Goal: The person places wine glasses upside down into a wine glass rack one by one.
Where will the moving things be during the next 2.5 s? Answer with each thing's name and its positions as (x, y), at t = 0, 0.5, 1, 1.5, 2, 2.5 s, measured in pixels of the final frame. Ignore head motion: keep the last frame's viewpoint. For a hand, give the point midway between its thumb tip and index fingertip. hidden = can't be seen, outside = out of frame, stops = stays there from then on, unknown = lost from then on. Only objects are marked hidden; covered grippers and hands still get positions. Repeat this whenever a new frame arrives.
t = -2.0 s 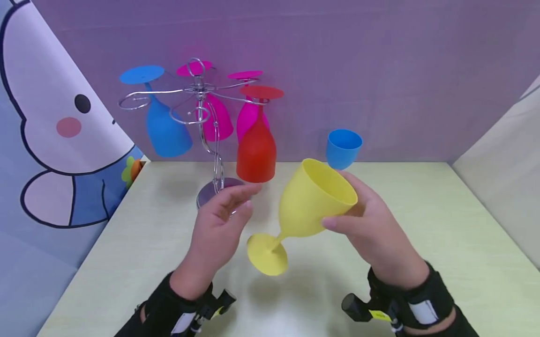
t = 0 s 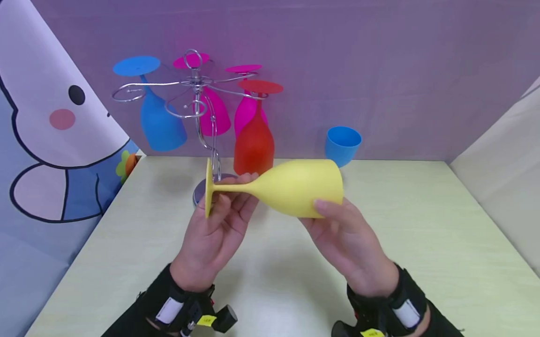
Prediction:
yellow plastic wine glass: (289, 188) (281, 190) (277, 190) (271, 187) (262, 189) (261, 204)
right hand: (304, 184) (296, 186) (291, 188) (297, 184) (304, 185) (280, 208)

